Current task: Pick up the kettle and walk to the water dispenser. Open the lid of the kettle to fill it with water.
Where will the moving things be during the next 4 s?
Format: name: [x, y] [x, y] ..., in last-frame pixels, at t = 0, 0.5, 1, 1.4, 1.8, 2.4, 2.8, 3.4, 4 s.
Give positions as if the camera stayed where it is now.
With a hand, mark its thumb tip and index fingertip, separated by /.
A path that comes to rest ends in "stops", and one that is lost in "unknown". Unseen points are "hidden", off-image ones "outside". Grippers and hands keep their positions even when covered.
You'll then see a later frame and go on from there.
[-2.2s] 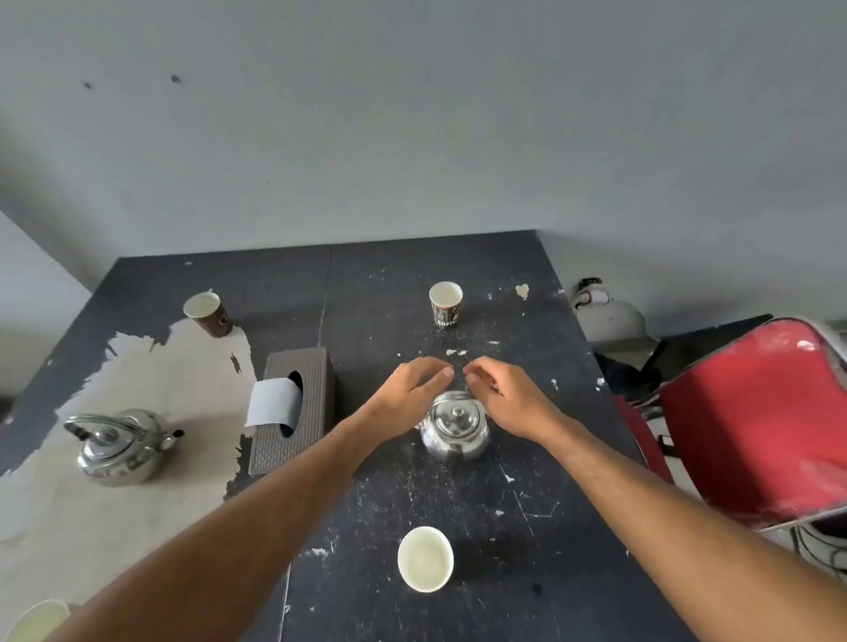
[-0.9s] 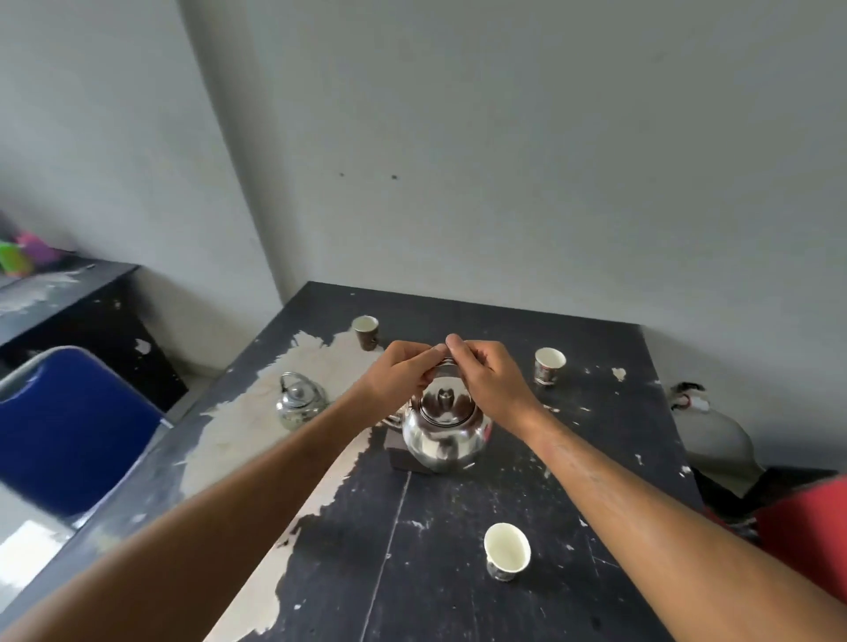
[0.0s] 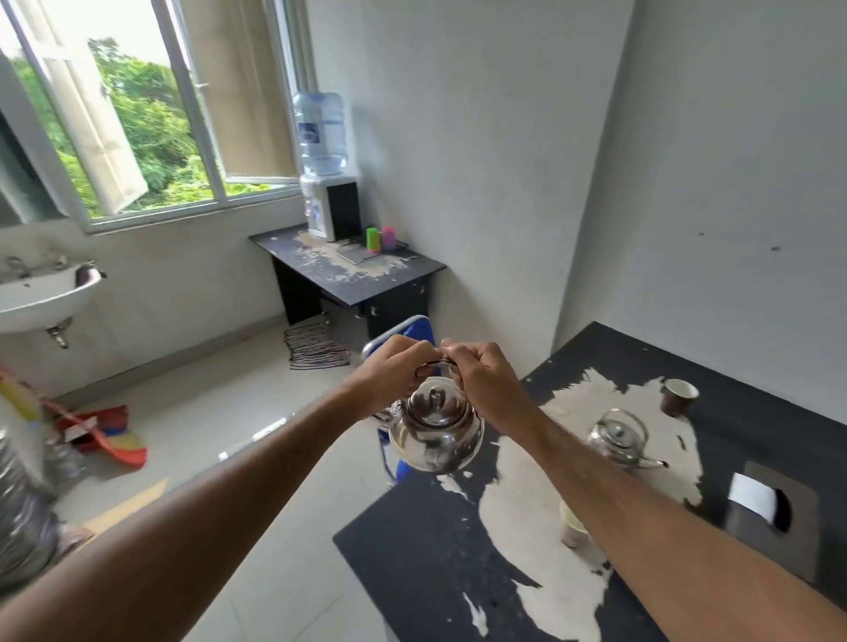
steel kettle: [437, 429] [264, 371] [197, 292] [170, 252] [158, 221] [193, 192] [219, 185] [260, 192] [288, 213]
steel kettle lid: [437, 402] [263, 351] [198, 277] [171, 241] [161, 213] [195, 185] [221, 180] [263, 189] [290, 210]
left hand: [435, 355]/[421, 376] [263, 319]/[245, 330] [202, 259]/[185, 263] [177, 229]/[162, 230] [172, 205]/[158, 205] [203, 180]/[192, 180] [229, 177]/[220, 177] [269, 188]/[267, 193] [292, 210]/[292, 215]
right hand: [447, 337]/[464, 378] [284, 313]/[293, 328] [217, 257]/[223, 262] [188, 227]/[191, 231] [180, 203]/[179, 208] [208, 177]/[208, 181] [234, 175]/[234, 177] [274, 187]/[272, 190] [297, 212]/[295, 215]

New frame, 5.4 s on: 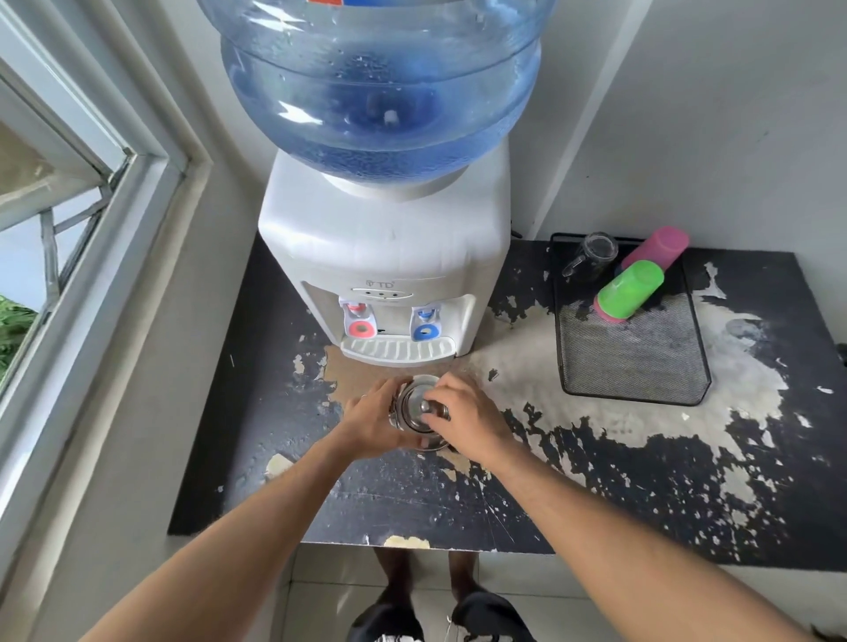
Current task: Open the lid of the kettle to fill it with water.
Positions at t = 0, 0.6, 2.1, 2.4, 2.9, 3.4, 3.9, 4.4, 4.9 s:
steel kettle: [417, 416] [428, 413] [423, 414] [423, 396] [424, 363] stops
steel kettle lid: [422, 402] [456, 375] hidden hidden [479, 424] stops
left hand: [435, 440]/[410, 375] [430, 431]/[413, 376] [419, 419]/[395, 424] [413, 403]/[396, 402] [410, 359]/[404, 369] [408, 349]/[399, 365] [405, 348]/[395, 363] [405, 345]/[392, 359] [399, 341]/[393, 360]
right hand: [421, 416]/[423, 394] [463, 380]/[464, 374] [439, 397]/[445, 382] [441, 377]/[450, 368] [445, 343]/[452, 345] [437, 331]/[440, 329] [435, 314]/[441, 317] stops

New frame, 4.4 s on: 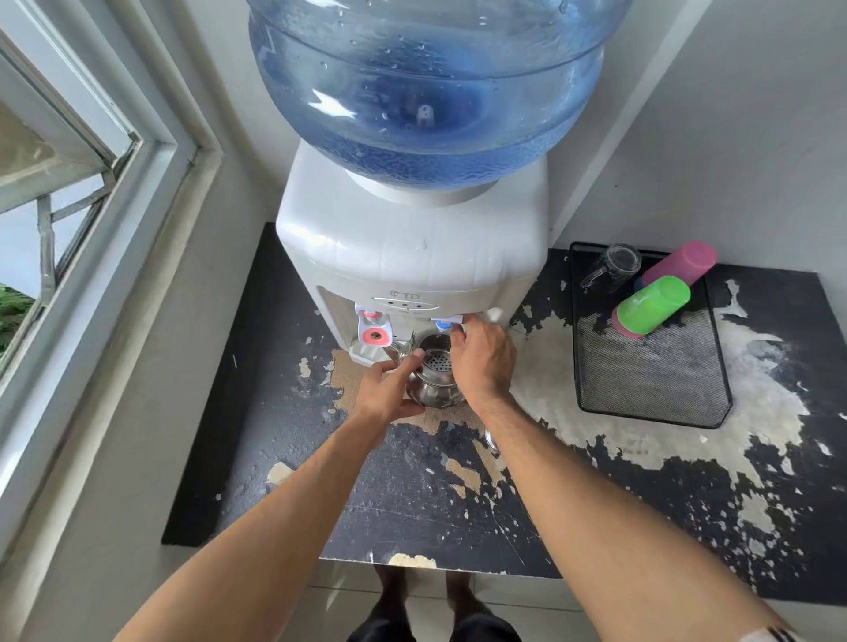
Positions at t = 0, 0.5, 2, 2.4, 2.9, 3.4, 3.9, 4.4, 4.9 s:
steel kettle: [434, 372] [432, 371] [428, 370] [427, 370] [428, 370] [429, 369] [431, 376] [437, 409] [436, 420]
left hand: [421, 354]/[404, 367] [414, 350]/[405, 367] [408, 350]/[397, 370] [408, 352]/[396, 367] [409, 351]/[397, 366] [408, 355]/[395, 365] [414, 374]/[403, 377] [416, 418]/[405, 411] [414, 434]/[406, 422]
right hand: [456, 324]/[460, 329] [456, 327]/[459, 327] [450, 323]/[457, 326] [447, 323]/[455, 325] [449, 324]/[457, 326] [451, 323]/[459, 326] [455, 342]/[462, 352] [499, 379]/[500, 394] [502, 439]/[506, 427]

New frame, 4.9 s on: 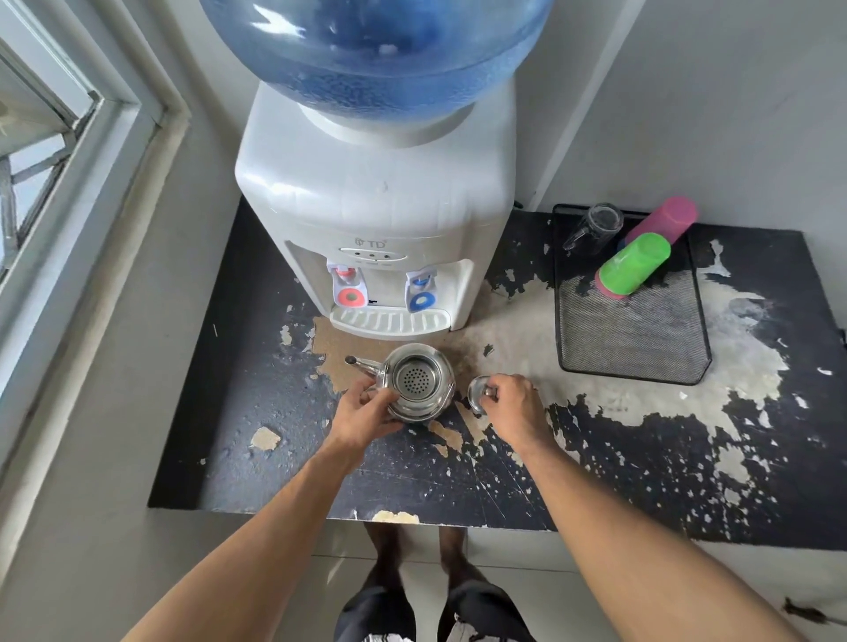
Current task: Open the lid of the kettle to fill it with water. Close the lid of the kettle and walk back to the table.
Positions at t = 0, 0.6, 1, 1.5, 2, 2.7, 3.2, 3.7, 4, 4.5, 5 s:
steel kettle: [417, 383] [412, 387] [407, 386] [405, 385] [405, 383] [461, 417] [773, 598] outside outside outside outside
steel kettle lid: [480, 394] [416, 371] [410, 378] [407, 379] [408, 369] [470, 405] outside outside outside outside hidden
left hand: [395, 396]/[388, 385] [399, 395]/[391, 391] [398, 398]/[386, 409] [394, 401]/[393, 412] [397, 356]/[378, 390] [478, 355]/[467, 383] [816, 521]/[789, 543] outside outside outside unknown
right hand: [484, 400]/[487, 389] [424, 370]/[419, 357] [417, 375]/[414, 368] [412, 383]/[409, 364] [404, 389]/[411, 389] [482, 361]/[486, 387] [819, 529]/outside outside outside outside unknown

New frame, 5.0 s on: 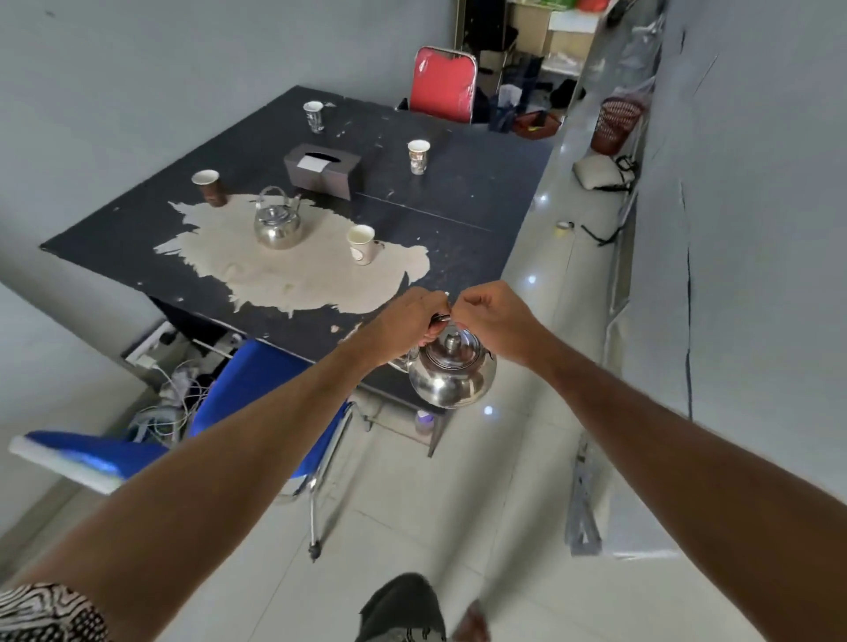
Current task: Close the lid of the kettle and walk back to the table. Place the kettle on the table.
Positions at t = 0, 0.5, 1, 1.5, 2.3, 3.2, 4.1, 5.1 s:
steel kettle: [451, 368] [522, 234] [528, 158] [506, 115] [416, 97] [390, 127] stops
steel kettle lid: [454, 345] [525, 215] [528, 141] [504, 101] [414, 85] [388, 117] stops
left hand: [441, 305]/[438, 334] [519, 183]/[516, 189] [522, 117]/[524, 121] [504, 75]/[502, 93] [411, 69]/[415, 71] [384, 103]/[387, 104] [364, 108]/[355, 110] [271, 163]/[262, 179]
right hand: [457, 314]/[469, 334] [532, 181]/[547, 194] [534, 108]/[548, 115] [505, 71]/[520, 71] [414, 60]/[426, 59] [386, 97]/[391, 101] [369, 104]/[361, 105] [276, 169]/[272, 178]

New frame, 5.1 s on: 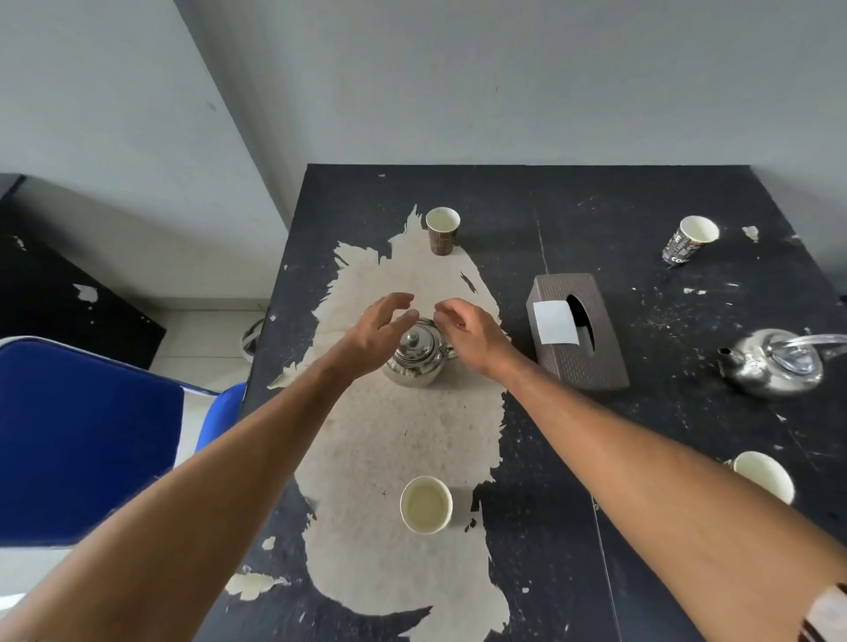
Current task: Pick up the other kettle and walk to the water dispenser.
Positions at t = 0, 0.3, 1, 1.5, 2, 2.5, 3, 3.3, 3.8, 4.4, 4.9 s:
steel kettle: [416, 353] [414, 356] [413, 377] [283, 494] outside outside outside outside outside outside outside
left hand: [417, 312]/[413, 305] [412, 318]/[412, 332] [406, 316]/[398, 346] [220, 452]/[232, 471] outside outside outside outside outside outside outside
right hand: [436, 314]/[436, 310] [422, 318]/[424, 331] [421, 308]/[443, 337] [234, 438]/[269, 476] outside outside outside outside outside outside outside

